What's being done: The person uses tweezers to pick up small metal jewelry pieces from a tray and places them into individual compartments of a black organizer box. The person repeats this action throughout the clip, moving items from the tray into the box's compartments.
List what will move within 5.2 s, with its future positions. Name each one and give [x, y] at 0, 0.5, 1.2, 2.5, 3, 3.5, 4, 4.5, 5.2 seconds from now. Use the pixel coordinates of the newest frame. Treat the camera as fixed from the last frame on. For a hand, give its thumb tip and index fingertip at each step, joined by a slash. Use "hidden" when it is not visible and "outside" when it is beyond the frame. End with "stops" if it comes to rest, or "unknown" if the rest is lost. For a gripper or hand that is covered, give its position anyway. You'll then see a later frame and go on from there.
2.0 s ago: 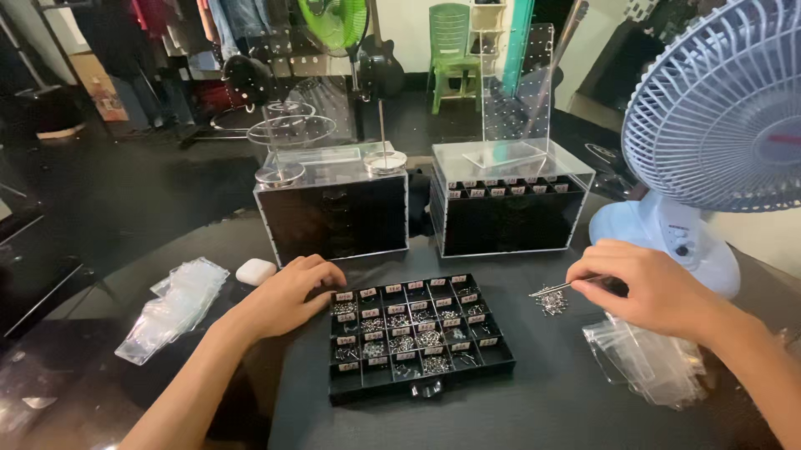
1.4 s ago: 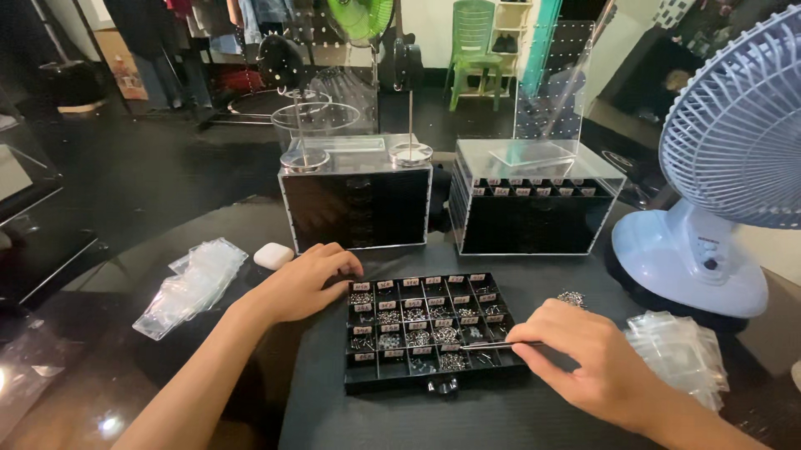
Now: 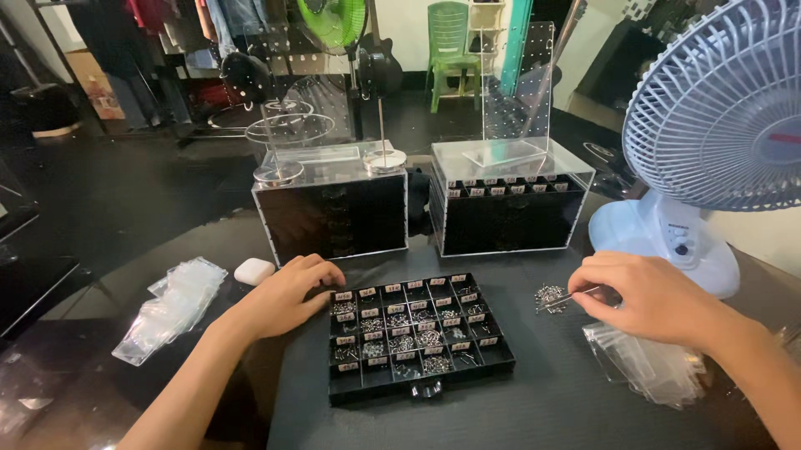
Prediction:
metal tweezers: [573, 296] [570, 297] [559, 291] [573, 288] [570, 292] [569, 289] [476, 343] [530, 288] [570, 289]
right hand: [586, 299]/[585, 311] [576, 301]/[575, 306] [572, 292]/[567, 299] [583, 292]/[583, 296] [579, 293]/[579, 302] [579, 290]/[579, 299] [492, 344]/[486, 342] [544, 295]/[538, 292] [581, 294]/[581, 302]

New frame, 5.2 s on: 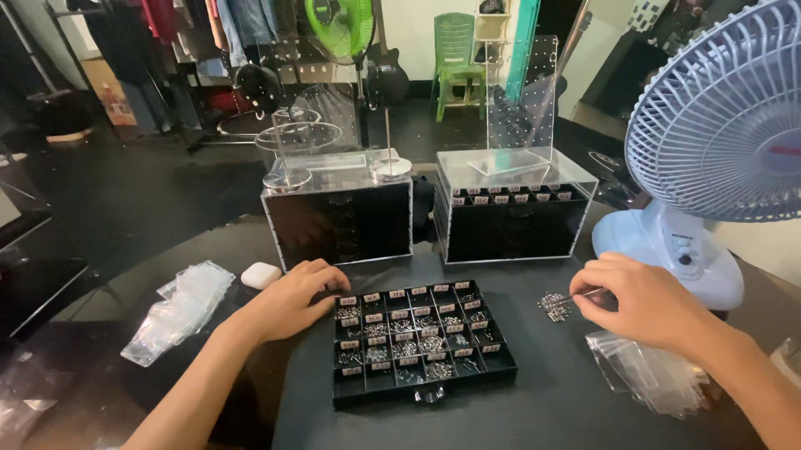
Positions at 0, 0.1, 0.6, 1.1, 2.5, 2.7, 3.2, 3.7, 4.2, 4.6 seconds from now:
metal tweezers: [573, 297] [580, 294] [574, 291] [494, 345] [574, 292] [571, 293] [571, 284] [486, 346] [568, 280] [557, 293]
right hand: [584, 302]/[584, 310] [580, 300]/[582, 306] [581, 295]/[583, 304] [505, 344]/[500, 348] [581, 295]/[579, 301] [580, 294]/[580, 302] [583, 286]/[581, 296] [499, 348]/[496, 349] [577, 284]/[574, 287] [566, 293]/[565, 302]

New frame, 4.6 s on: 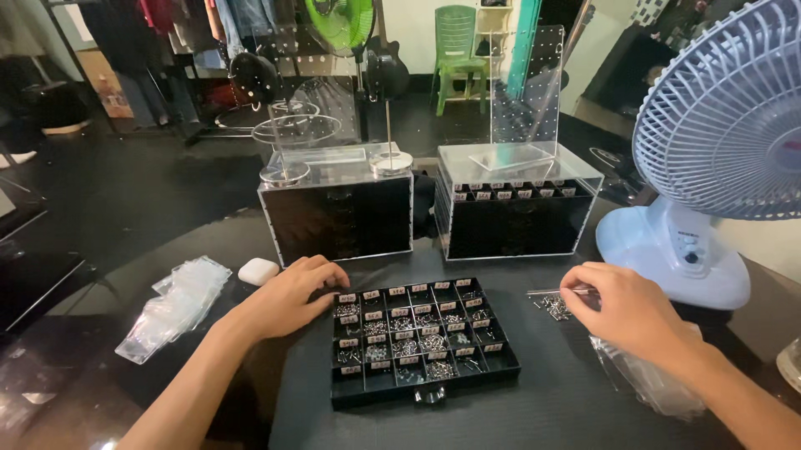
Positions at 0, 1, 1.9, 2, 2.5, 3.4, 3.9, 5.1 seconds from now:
metal tweezers: [561, 291] [489, 345] [578, 293] [575, 296] [572, 296] [492, 340] [582, 291] [547, 291]
right hand: [569, 291]/[568, 300] [503, 346]/[497, 349] [595, 294]/[589, 307] [585, 296]/[581, 312] [584, 297]/[580, 313] [507, 344]/[502, 342] [595, 296]/[589, 300] [560, 291]/[557, 299]

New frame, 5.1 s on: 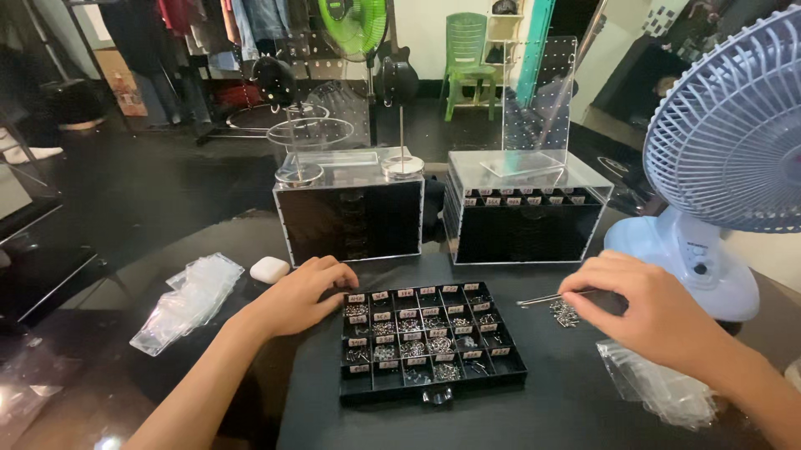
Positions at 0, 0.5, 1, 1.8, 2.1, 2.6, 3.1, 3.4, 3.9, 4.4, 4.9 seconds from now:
metal tweezers: [557, 297] [575, 306] [565, 312] [489, 352] [547, 289] [562, 314] [559, 310] [526, 323] [520, 309] [547, 307] [543, 312]
right hand: [569, 298]/[567, 306] [584, 306]/[582, 316] [577, 310]/[575, 320] [501, 354]/[495, 355] [560, 297]/[551, 292] [573, 313]/[571, 323] [572, 311]/[568, 320] [541, 323]/[535, 328] [532, 312]/[525, 311] [558, 309]/[553, 314] [549, 311]/[545, 318]

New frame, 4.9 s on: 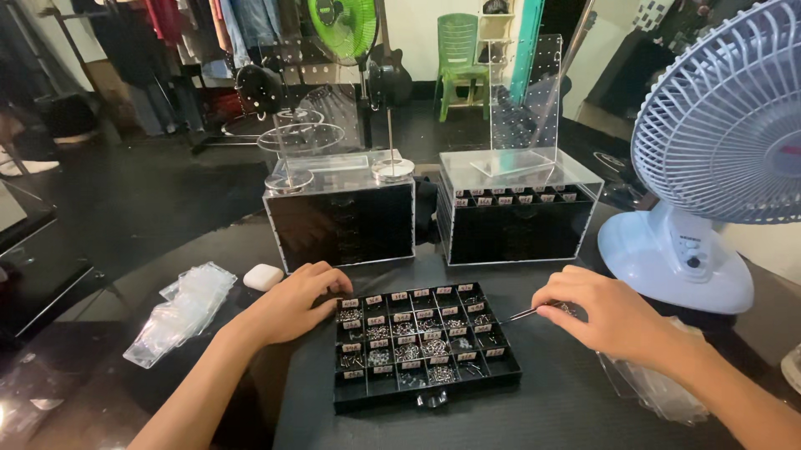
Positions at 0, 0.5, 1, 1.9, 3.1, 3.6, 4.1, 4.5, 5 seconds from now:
metal tweezers: [536, 310] [509, 316] [540, 283] [585, 291] [581, 289] [581, 293] [578, 293] [579, 289] [546, 299]
left hand: [333, 300]/[346, 297] [333, 300]/[346, 297] [333, 300]/[347, 297] [333, 296]/[326, 295] [332, 299]/[321, 306] stops
right hand: [542, 309]/[538, 316] [525, 316]/[519, 317] [555, 292]/[547, 284] [585, 293]/[587, 304] [589, 289]/[591, 301] [588, 293]/[589, 305] [585, 292]/[584, 302] [587, 289]/[586, 300] [557, 300]/[551, 308]

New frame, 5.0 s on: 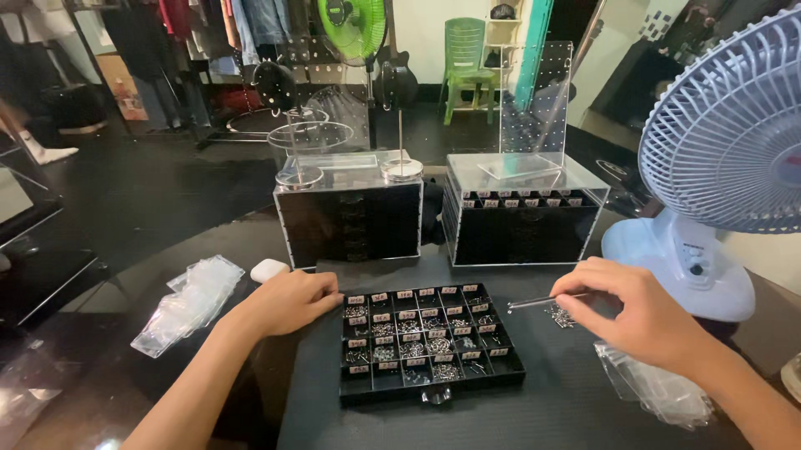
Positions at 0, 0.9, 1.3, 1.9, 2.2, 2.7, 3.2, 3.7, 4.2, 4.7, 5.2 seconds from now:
metal tweezers: [551, 300] [485, 355] [560, 295] [578, 299] [579, 300] [579, 300] [577, 294] [494, 348] [489, 349] [582, 297] [578, 302]
right hand: [562, 301]/[556, 309] [499, 357]/[492, 358] [572, 298]/[571, 301] [590, 299]/[588, 309] [588, 300]/[588, 311] [587, 300]/[588, 310] [588, 296]/[583, 302] [507, 349]/[503, 350] [503, 351]/[497, 353] [590, 299]/[586, 305] [588, 303]/[584, 310]

